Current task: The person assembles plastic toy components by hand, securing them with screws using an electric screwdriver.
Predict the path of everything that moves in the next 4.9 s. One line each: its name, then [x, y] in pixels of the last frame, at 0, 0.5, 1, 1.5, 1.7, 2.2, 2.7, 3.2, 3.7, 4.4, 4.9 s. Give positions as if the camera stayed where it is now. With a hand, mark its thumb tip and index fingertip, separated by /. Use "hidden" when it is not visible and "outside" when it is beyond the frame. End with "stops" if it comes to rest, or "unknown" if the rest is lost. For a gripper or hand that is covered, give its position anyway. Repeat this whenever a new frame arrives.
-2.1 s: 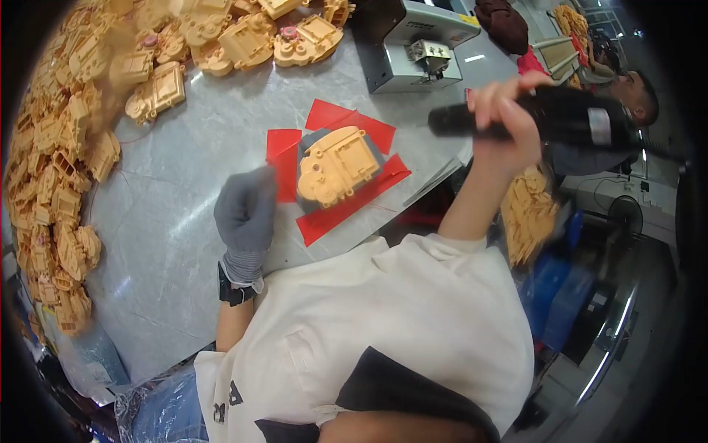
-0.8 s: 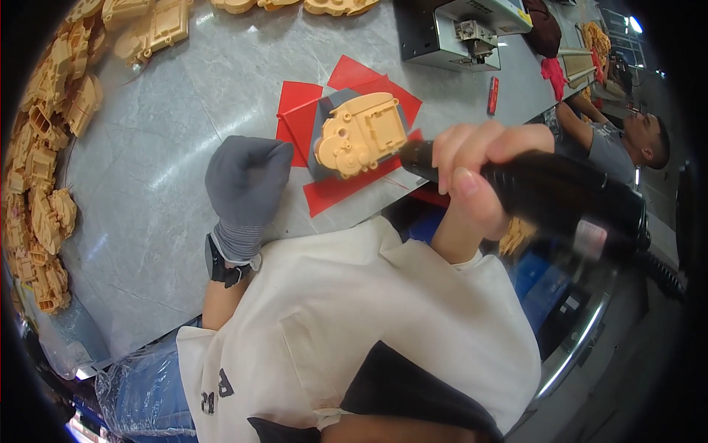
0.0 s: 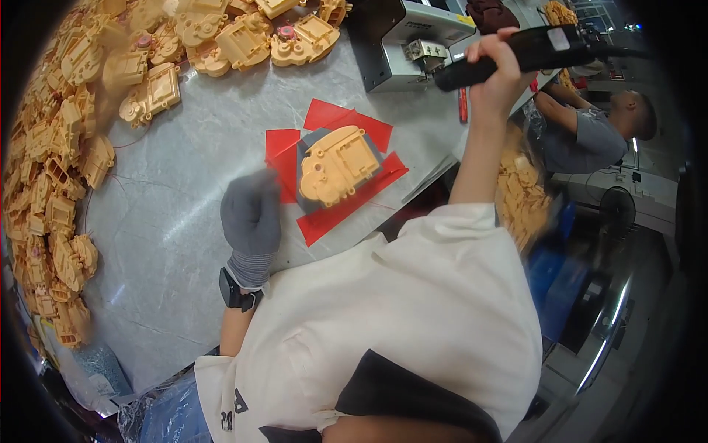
black electric screwdriver: [518, 55] [462, 201] [451, 203] [450, 203] [451, 203] [449, 203] [453, 212] [450, 213] [436, 222] [436, 223] [442, 231]
left hand: [268, 188]/[270, 180] [285, 193]/[283, 189] [333, 224]/[325, 199] [323, 218]/[323, 206] [327, 217]/[323, 208] [330, 220]/[327, 210] [335, 220]/[318, 179] [331, 210]/[305, 164] [327, 209]/[316, 173] [326, 207]/[322, 167] [329, 207]/[328, 166]
right hand: [489, 40]/[502, 31] [419, 222]/[449, 154] [439, 220]/[465, 148] [450, 216]/[475, 138] [451, 214]/[476, 142] [434, 217]/[455, 149] [423, 224]/[454, 167] [401, 219]/[437, 172] [363, 227]/[397, 194] [375, 227]/[394, 180] [369, 248]/[394, 205]

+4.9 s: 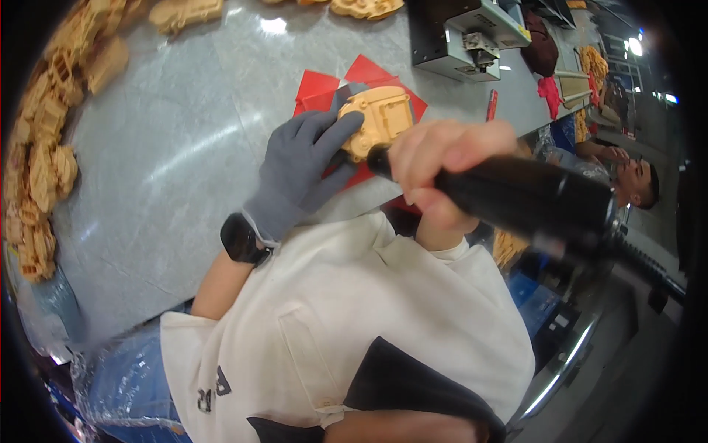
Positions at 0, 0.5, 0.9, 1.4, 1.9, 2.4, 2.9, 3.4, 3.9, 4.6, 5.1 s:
black electric screwdriver: [498, 190] [580, 69] [567, 130] [515, 125] [512, 118] [505, 113] [513, 81] [498, 71] [492, 65] [312, 171] [330, 111]
left hand: [346, 167]/[359, 122] [343, 167]/[343, 113] [341, 171]/[330, 104] [337, 159]/[336, 131] [331, 158]/[330, 142] [336, 159]/[332, 131] [351, 167]/[334, 109] [345, 165]/[332, 109] [340, 159]/[285, 84] [104, 49]/outside [296, 14]/outside
right hand: [413, 200]/[458, 154] [564, 42]/[577, 43] [542, 125]/[569, 85] [489, 141]/[517, 75] [492, 130]/[514, 68] [492, 122]/[513, 60] [463, 74]/[487, 21] [427, 71]/[459, 24] [419, 65]/[455, 33] [209, 219]/[211, 163] [263, 149]/[275, 100]

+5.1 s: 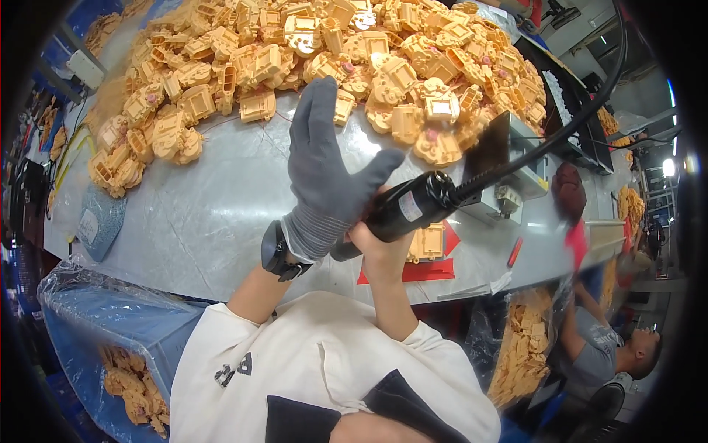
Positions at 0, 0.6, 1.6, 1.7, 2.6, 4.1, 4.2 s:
black electric screwdriver: [396, 214] [388, 208] [367, 217] [353, 222] [502, 300] [536, 289] [537, 290]
orange plastic toy housing: [420, 243] [420, 243] [420, 243] [420, 243] [407, 219] hidden hidden
orange plastic toy housing: [168, 133] [168, 133] [168, 133] [168, 133] [168, 133] [424, 238] [427, 235]
left hand: [399, 153]/[329, 83] [395, 150]/[318, 75] [378, 153]/[364, 145] [381, 142]/[363, 107] [396, 214]/[402, 212] [404, 277]/[420, 238] [406, 279]/[423, 238]
right hand: [351, 219]/[369, 195] [341, 216]/[365, 188] [322, 223]/[348, 199] [307, 234]/[327, 210] [509, 296]/[522, 273] [541, 283]/[556, 272] [542, 283]/[557, 272]

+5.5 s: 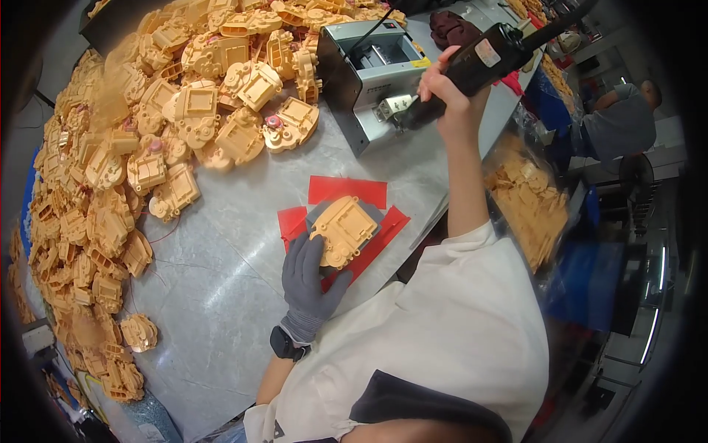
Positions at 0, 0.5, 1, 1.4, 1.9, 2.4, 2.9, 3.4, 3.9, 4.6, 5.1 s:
black electric screwdriver: [462, 78] [467, 208] [444, 216] [407, 232] [408, 228] [408, 224] [403, 224] [407, 223] [409, 236] [418, 256] [392, 262]
left hand: [344, 271]/[318, 237] [346, 263]/[314, 225] [348, 269]/[314, 237] [341, 274]/[325, 269] [337, 273]/[325, 268] [335, 271]/[326, 265] [335, 272]/[328, 264] [336, 271]/[328, 263] [338, 273]/[330, 263] [348, 266]/[324, 231] [346, 262]/[320, 225]
right hand: [429, 73]/[440, 60] [420, 231]/[431, 178] [430, 230]/[428, 180] [394, 254]/[385, 198] [411, 243]/[394, 195] [415, 233]/[399, 188] [411, 235]/[394, 191] [412, 231]/[395, 187] [403, 253]/[393, 201] [384, 268]/[395, 229] [352, 277]/[363, 247]

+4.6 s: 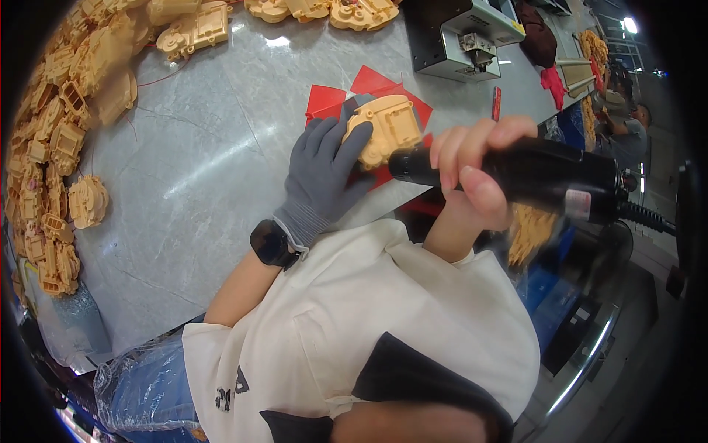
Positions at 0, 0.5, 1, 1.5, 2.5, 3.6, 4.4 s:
black electric screwdriver: [511, 174] [492, 166] [580, 77] [563, 77] [561, 69] [516, 83] [474, 66]
left hand: [365, 177]/[365, 124] [368, 171]/[364, 115] [361, 179]/[362, 127] [359, 173]/[358, 123] [358, 173]/[351, 124] stops
right hand: [461, 176]/[499, 135] [422, 171]/[462, 137] [566, 50]/[584, 49] [543, 49]/[559, 50] [540, 44]/[557, 43] [455, 80]/[475, 27] [416, 73]/[442, 34]

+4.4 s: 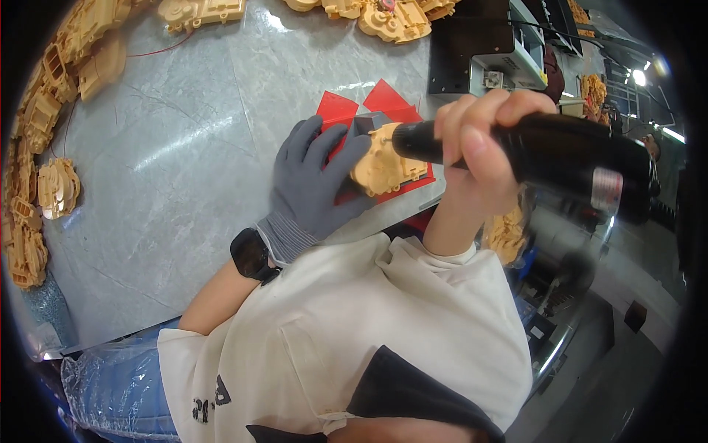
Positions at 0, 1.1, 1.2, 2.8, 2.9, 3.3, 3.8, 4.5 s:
black electric screwdriver: [525, 150] [567, 200] [554, 222] [532, 220] [537, 209] [551, 204] [543, 207] [530, 205]
orange plastic toy housing: [58, 187] [58, 187] [58, 187] [58, 187] [58, 187] [58, 187] [58, 187] [71, 173]
left hand: [362, 196]/[363, 141] [382, 197]/[389, 137] [381, 194]/[387, 137] [376, 198]/[380, 139] [375, 196]/[382, 138] [382, 181]/[364, 119] unknown
right hand: [466, 136]/[505, 103] [559, 186]/[584, 163] [525, 216]/[564, 190] [480, 205]/[521, 188] [489, 199]/[527, 184] [527, 208]/[549, 180] [563, 211]/[574, 192] [548, 204]/[558, 182]

